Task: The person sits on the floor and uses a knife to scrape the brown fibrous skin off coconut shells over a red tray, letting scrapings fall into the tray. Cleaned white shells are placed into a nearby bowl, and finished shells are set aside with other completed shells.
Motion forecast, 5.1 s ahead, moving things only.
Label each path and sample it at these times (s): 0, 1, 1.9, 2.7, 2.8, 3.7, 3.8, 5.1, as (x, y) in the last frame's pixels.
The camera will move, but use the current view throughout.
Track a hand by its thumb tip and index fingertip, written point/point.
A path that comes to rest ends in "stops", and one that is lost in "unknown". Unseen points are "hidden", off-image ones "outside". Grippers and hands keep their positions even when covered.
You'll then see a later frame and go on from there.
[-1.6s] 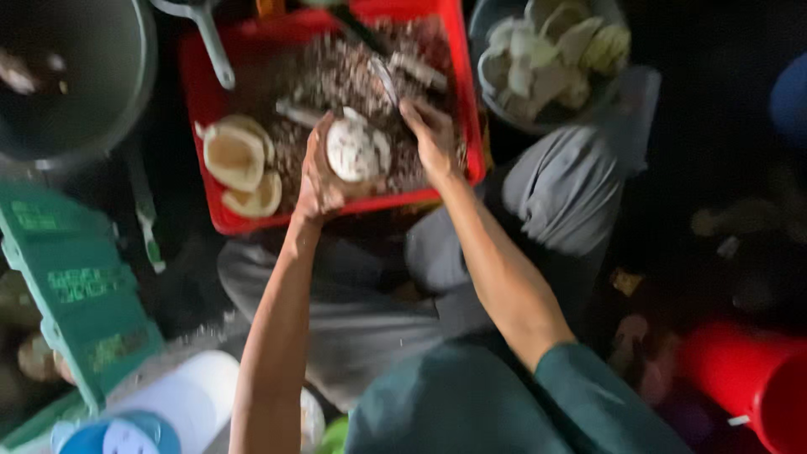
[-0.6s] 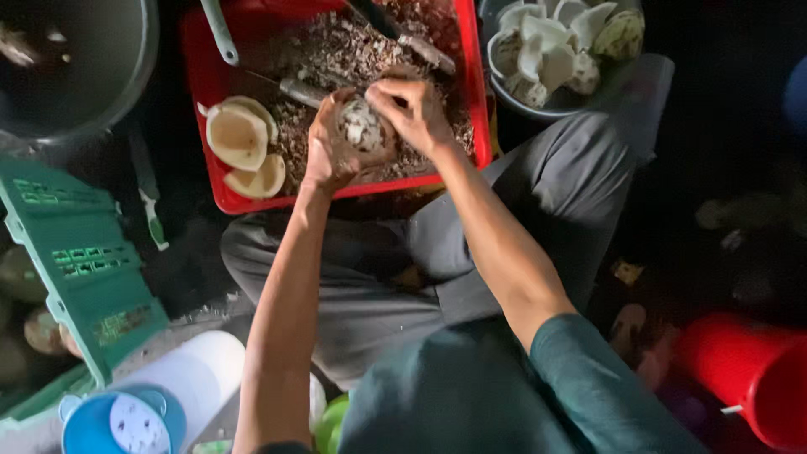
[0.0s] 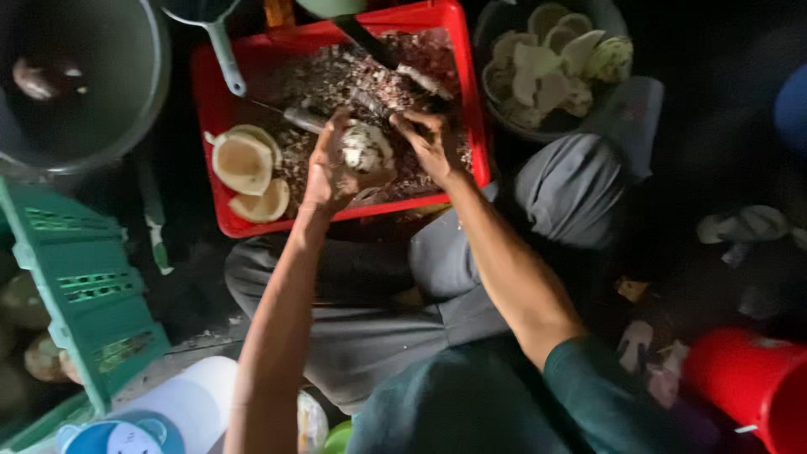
white coconut piece with brown specks: (364, 149) (349, 123) (353, 75) (348, 75) (343, 70) (349, 83) (350, 79) (352, 114)
small scraping knife: (376, 106) hidden (357, 25) outside (334, 33) (356, 14) (360, 32) (391, 33)
left hand: (390, 177)/(344, 106) (384, 122)/(314, 66) (374, 105)/(311, 43) (393, 104)/(321, 17) (394, 101)/(323, 16) (388, 105)/(349, 57) (389, 105)/(320, 34) (372, 157)/(334, 47)
right hand: (392, 114)/(389, 105) (360, 89)/(363, 76) (370, 42)/(369, 37) (414, 3)/(403, 10) (371, 27)/(370, 34) (372, 56)/(373, 54) (369, 59)/(370, 53) (407, 54)/(396, 48)

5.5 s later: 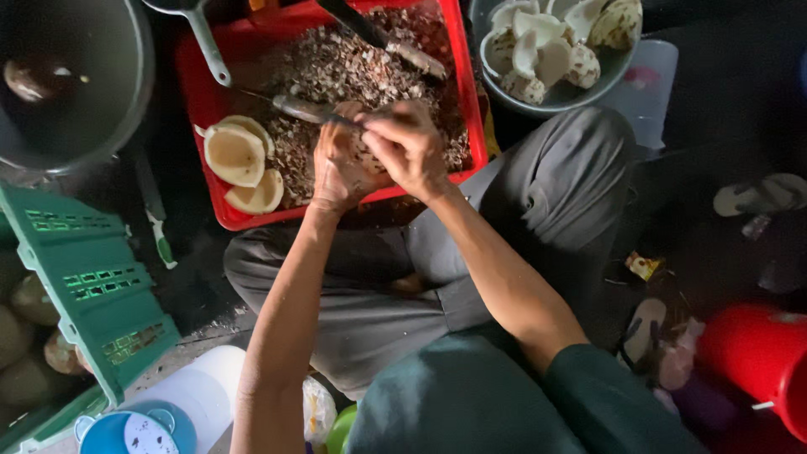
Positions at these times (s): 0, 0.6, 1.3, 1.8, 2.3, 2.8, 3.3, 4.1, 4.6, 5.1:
white coconut piece with brown specks: (364, 151) (367, 127) (370, 132) (376, 117) (385, 94) (383, 60) (368, 58) outside outside outside
small scraping knife: (345, 122) (354, 80) (375, 92) (388, 63) (390, 59) (419, 0) hidden hidden outside outside
left hand: (396, 158)/(359, 97) (389, 143)/(348, 93) (395, 147)/(352, 93) (391, 149)/(375, 68) (395, 92)/(375, 56) (402, 78)/(348, 6) (387, 43)/outside outside outside outside
right hand: (381, 123)/(381, 114) (377, 111)/(375, 107) (387, 116)/(385, 112) (412, 79)/(396, 68) (398, 69)/(394, 62) (429, 8)/(421, 7) (366, 1)/outside outside outside outside

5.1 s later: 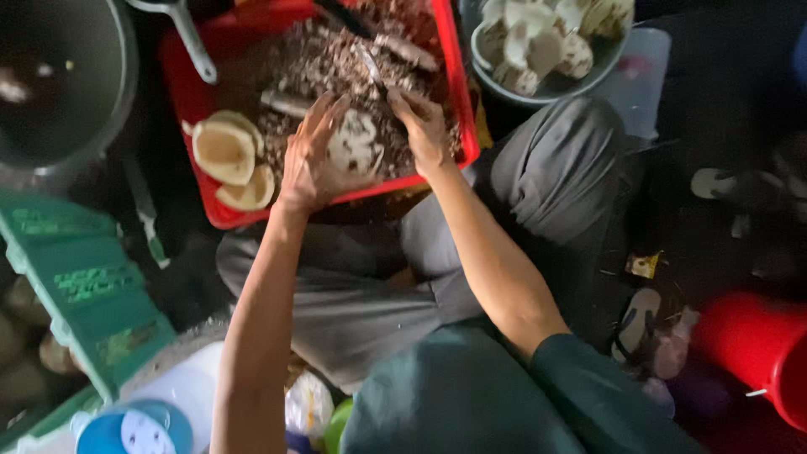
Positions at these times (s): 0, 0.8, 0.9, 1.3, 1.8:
white coconut piece with brown specks: (354, 143) (378, 21) outside outside outside
small scraping knife: (376, 74) outside outside outside outside
left hand: (376, 176)/(342, 99) (401, 40)/outside (392, 14)/outside outside outside
right hand: (394, 92)/(387, 83) outside outside outside outside

